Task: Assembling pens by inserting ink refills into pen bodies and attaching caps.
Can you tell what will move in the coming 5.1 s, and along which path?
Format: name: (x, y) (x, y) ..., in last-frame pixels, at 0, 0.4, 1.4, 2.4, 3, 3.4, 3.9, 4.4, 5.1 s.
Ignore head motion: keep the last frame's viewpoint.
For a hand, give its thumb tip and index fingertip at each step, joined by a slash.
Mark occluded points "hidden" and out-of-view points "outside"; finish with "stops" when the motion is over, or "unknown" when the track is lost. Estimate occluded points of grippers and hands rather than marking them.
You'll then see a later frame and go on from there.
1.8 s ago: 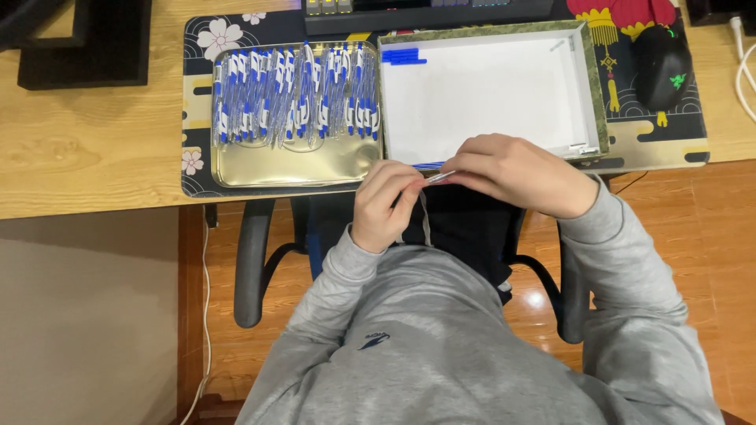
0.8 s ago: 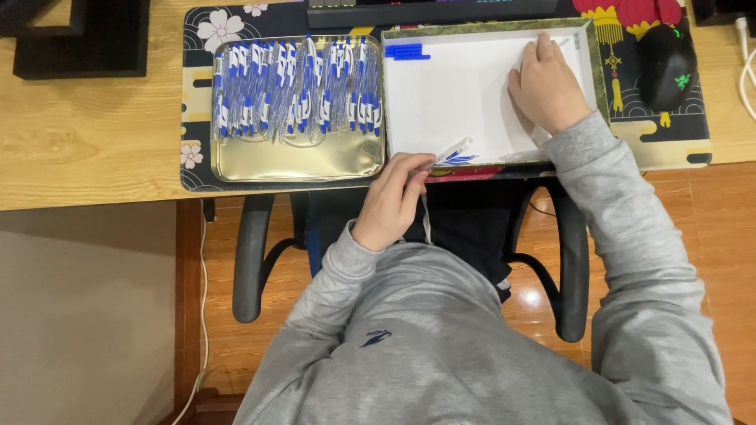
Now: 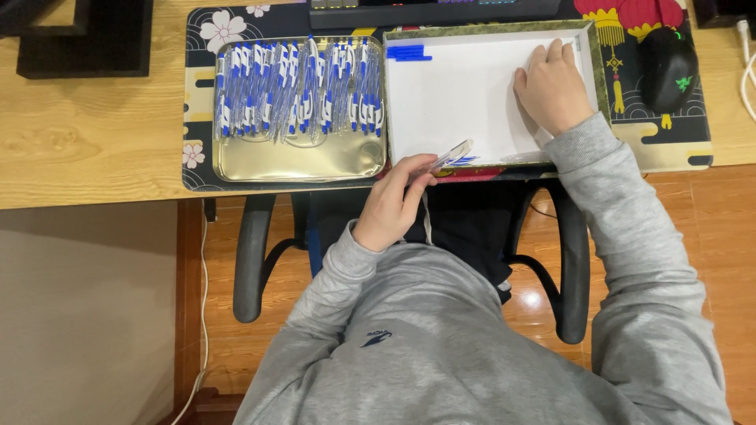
clear pen body with white and blue clip: (437, 163) (434, 160) (428, 172) (418, 181) (417, 178) (416, 175) (414, 174) (405, 174) (419, 204)
blue ink refill: hidden hidden hidden hidden hidden hidden (437, 150) (449, 134) (453, 178)
left hand: (426, 177)/(433, 159) (425, 176)/(435, 151) (434, 181)/(435, 166) (437, 180)/(440, 165) (432, 176)/(430, 164) (432, 173)/(433, 161) (430, 173)/(432, 161) (421, 168)/(428, 158) (445, 219)/(449, 196)
right hand: (519, 70)/(541, 58) (551, 68)/(544, 75) (538, 79)/(539, 84) (443, 174)/(436, 165) (435, 171)/(434, 163) (439, 161)/(442, 150) (443, 153)/(447, 148) (456, 148)/(432, 108) (466, 170)/(453, 168)

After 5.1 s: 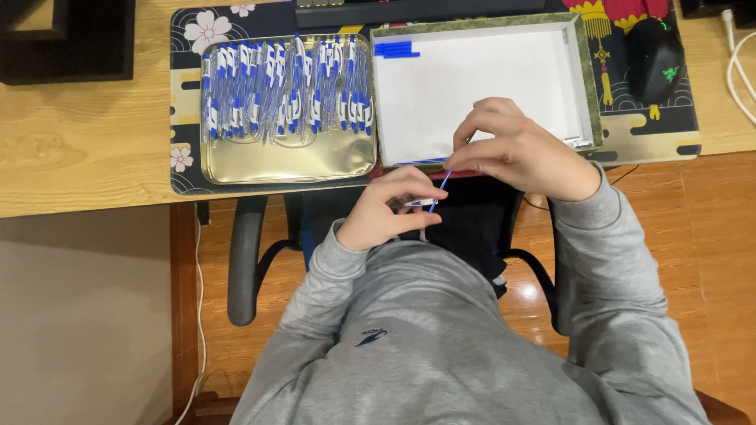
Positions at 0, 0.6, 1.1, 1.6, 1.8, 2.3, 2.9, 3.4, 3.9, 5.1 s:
clear pen body with white and blue clip: (413, 203) (400, 187) (400, 185) (389, 168) (386, 169) (385, 176) (386, 172) (411, 178) (417, 191) (417, 186)
blue ink refill: (448, 176) (462, 164) (473, 152) (413, 143) hidden hidden hidden hidden hidden hidden
left hand: (441, 217)/(444, 194) (424, 181)/(429, 171) (420, 175)/(425, 167) (404, 160)/(407, 148) (400, 159)/(408, 150) (405, 162)/(410, 155) (400, 160)/(410, 148) (424, 177)/(427, 163) (434, 191)/(436, 177) (431, 188)/(430, 173)
right hand: (460, 168)/(447, 166) (447, 180)/(446, 170) (463, 158)/(454, 156) (409, 145)/(399, 127) (398, 90)/(390, 67) (392, 102)/(392, 64) (445, 94)/(442, 108) (435, 175)/(425, 162) (441, 186)/(434, 166) (439, 188)/(424, 176)

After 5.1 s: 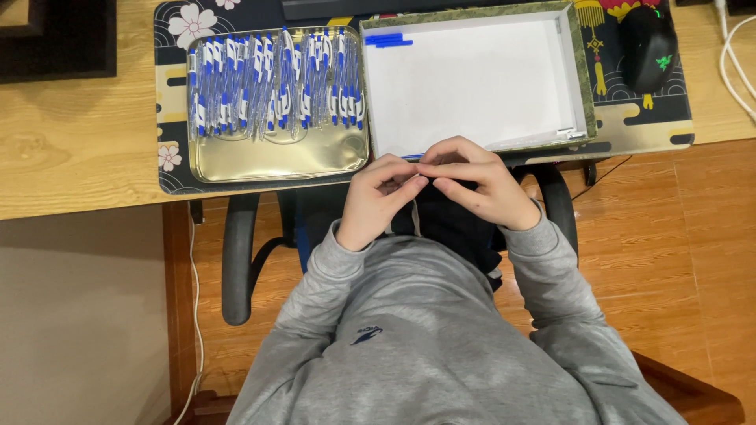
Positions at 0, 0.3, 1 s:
clear pen body with white and blue clip: (411, 178) (413, 178) (400, 167)
left hand: (426, 180)/(424, 164) (427, 181)/(426, 168) (410, 167)/(413, 158)
right hand: (434, 180)/(418, 168) (436, 183)/(417, 165) (464, 156)/(447, 145)

